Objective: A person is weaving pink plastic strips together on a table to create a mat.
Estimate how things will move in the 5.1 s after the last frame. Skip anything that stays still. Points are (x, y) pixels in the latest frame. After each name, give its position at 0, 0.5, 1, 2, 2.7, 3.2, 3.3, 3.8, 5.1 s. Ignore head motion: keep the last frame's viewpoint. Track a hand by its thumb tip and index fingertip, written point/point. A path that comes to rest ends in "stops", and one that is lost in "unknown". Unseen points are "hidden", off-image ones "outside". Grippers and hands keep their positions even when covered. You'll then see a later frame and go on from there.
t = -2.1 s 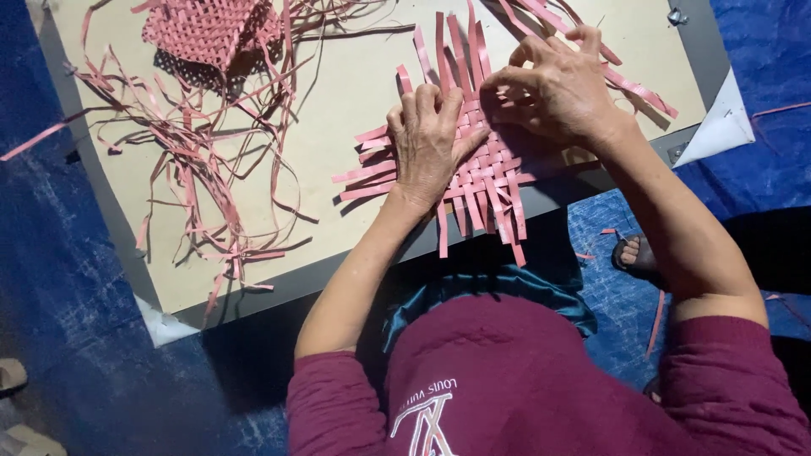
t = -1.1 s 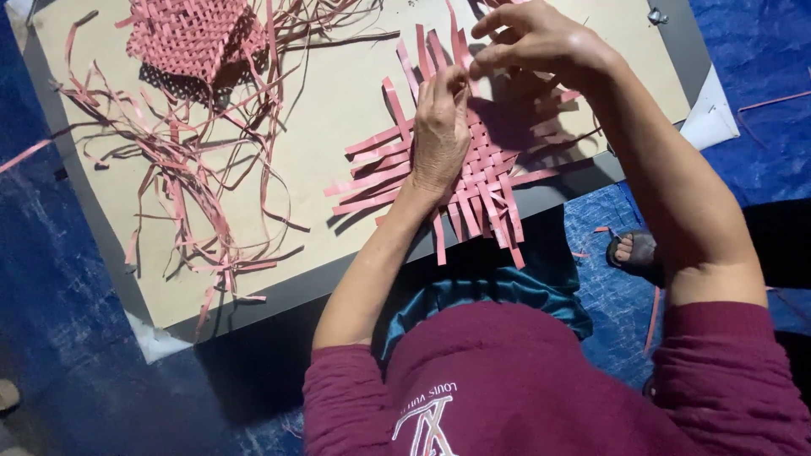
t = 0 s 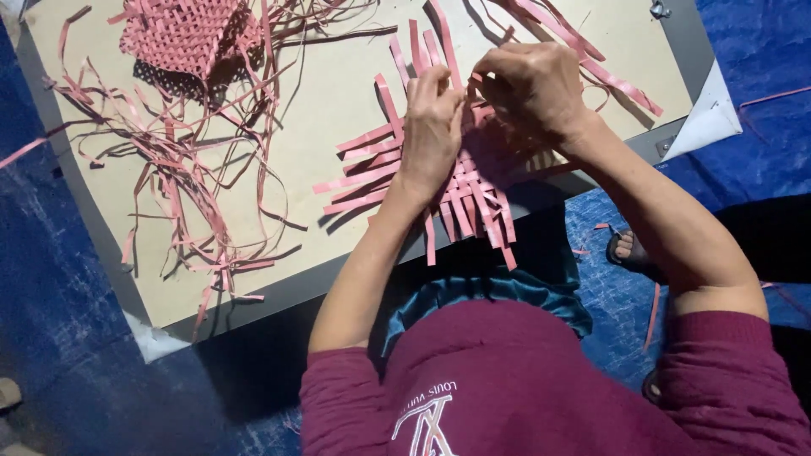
flat pink woven mat with loose ends: (456, 152) (453, 147) (446, 154) (441, 159) (449, 160) (446, 165) (446, 168) (425, 144) (405, 148)
left hand: (458, 100)/(463, 93) (455, 139)/(437, 86) (468, 150)/(430, 104) (317, 127)/(322, 116) (392, 140)/(387, 138) (377, 157)/(376, 151) (370, 163)/(369, 156) (374, 198)/(380, 209) (400, 196)/(401, 164)
right hand: (478, 64)/(483, 78) (485, 109)/(473, 70) (472, 143)/(460, 97) (553, 109)/(562, 72) (549, 217)/(540, 215) (501, 249)/(496, 249) (505, 252)/(502, 255) (530, 115)/(521, 99) (426, 173)/(436, 171)

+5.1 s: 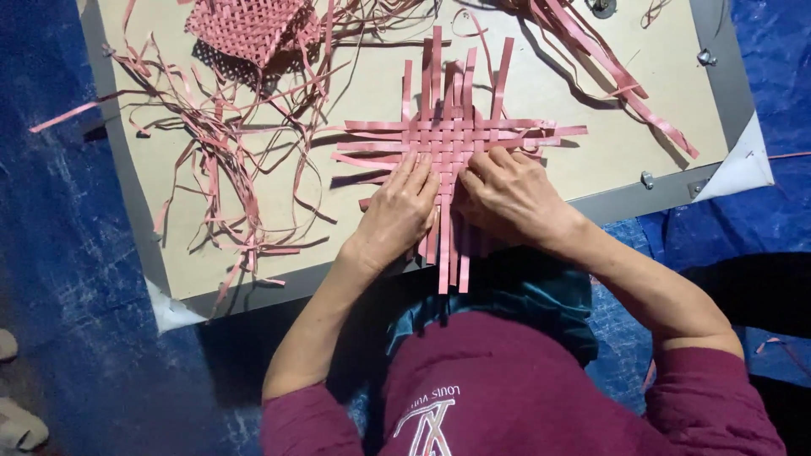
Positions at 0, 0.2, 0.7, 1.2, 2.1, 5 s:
flat pink woven mat with loose ends: (450, 158) (450, 157) (451, 156) (472, 173) stops
left hand: (433, 204)/(439, 173) (433, 204)/(439, 173) (434, 201)/(440, 174) (472, 181)/(474, 157) (489, 152)/(518, 116) (490, 152)/(513, 122)
right hand: (465, 184)/(475, 184) (468, 179)/(474, 182) (466, 185)/(468, 177) (527, 184)/(516, 164) (546, 177)/(519, 158) (649, 33)/(641, 23)

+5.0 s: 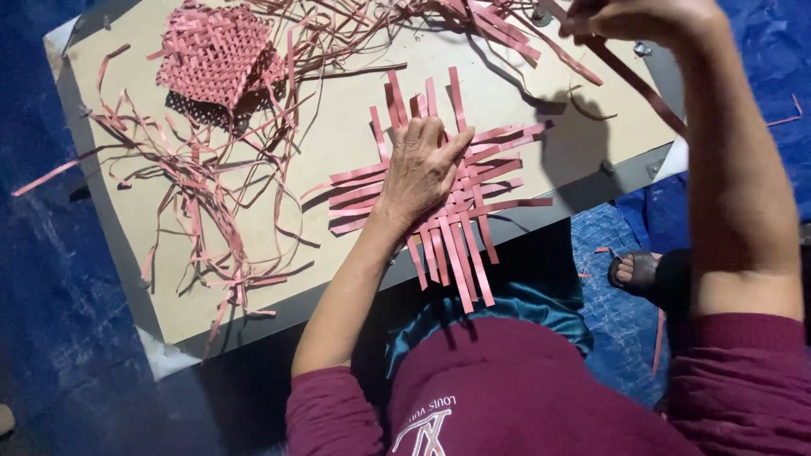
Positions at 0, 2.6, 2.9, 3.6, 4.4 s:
left hand: (452, 159)/(467, 128) (332, 142)/(340, 124) (329, 139)/(338, 122) (339, 137)/(334, 116) (341, 143)/(321, 113)

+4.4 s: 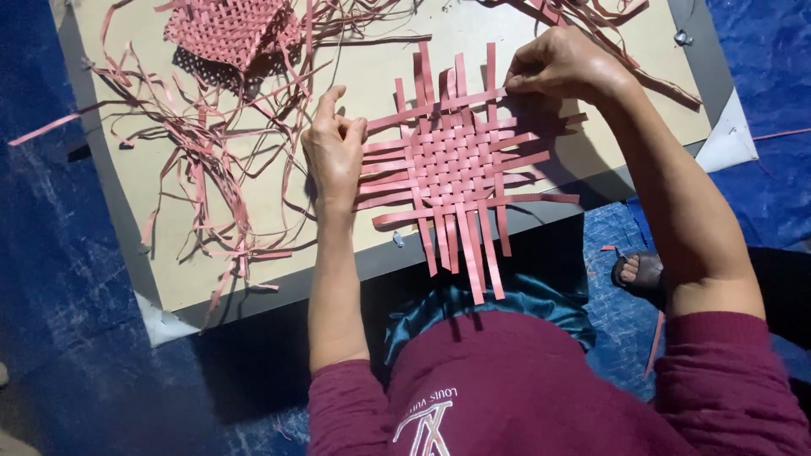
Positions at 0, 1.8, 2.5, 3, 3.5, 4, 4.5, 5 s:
curved pink plastic strip: (435, 108) (474, 53) stops
straight pink plastic strip: hidden hidden hidden (456, 103) (444, 113) (438, 114) (453, 84) (522, 75)
right hand: (508, 86)/(510, 88) (615, 26)/(608, 27) (607, 35)/(596, 40) (597, 28)/(582, 35) (511, 92)/(509, 82) (505, 92)/(507, 89) (529, 72)/(533, 76) (641, 61)/(647, 47)

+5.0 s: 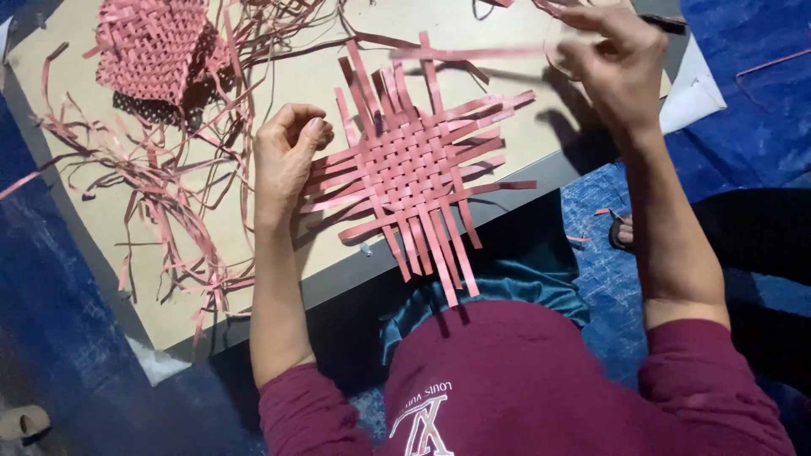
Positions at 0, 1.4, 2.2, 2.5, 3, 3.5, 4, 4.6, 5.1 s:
straight pink plastic strip: (471, 53) (483, 71) stops
bunch of pink plastic strips: hidden hidden hidden hidden (656, 170) outside outside outside (348, 43)
left hand: (317, 121)/(324, 115) (308, 159)/(321, 150) (316, 169)/(318, 161) (312, 183)/(313, 175) (411, 436)/(459, 419) outside (358, 388)/(416, 381) (296, 37)/(331, 11) (282, 23)/outside
right hand: (577, 26)/(579, 9) (572, 302)/(588, 290) (561, 249)/(566, 250) (570, 249)/(566, 238) (663, 195)/(658, 202) outside outside outside (461, 61)/outside

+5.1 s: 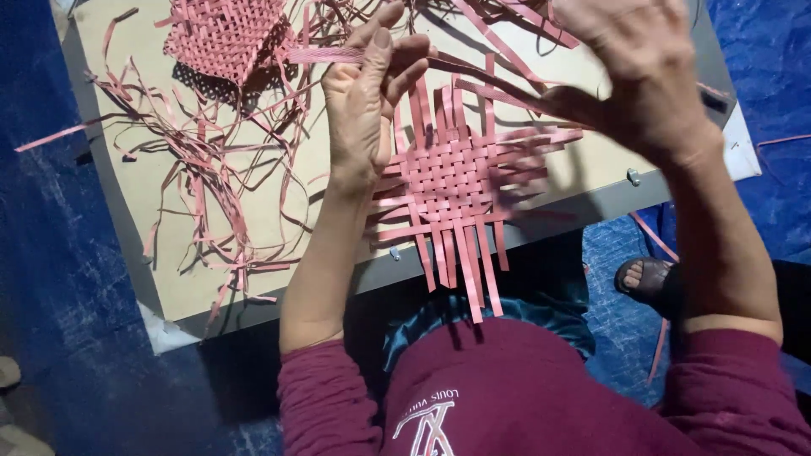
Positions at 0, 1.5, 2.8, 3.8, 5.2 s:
flat pink woven mat with loose ends: (450, 181) (450, 181) (459, 190) (465, 184) (471, 176)
flat pink plastic strip: hidden hidden (512, 62) (467, 126) hidden
left hand: (382, 34)/(391, 8) (407, 104)/(363, 68) (408, 116)/(416, 109) (404, 126)/(404, 114) (418, 116)/(425, 115)
right hand: (544, 98)/(561, 4) (570, 23)/(566, 12) (522, 81)/(512, 111) (503, 122)/(510, 136) (468, 69)/(459, 67)

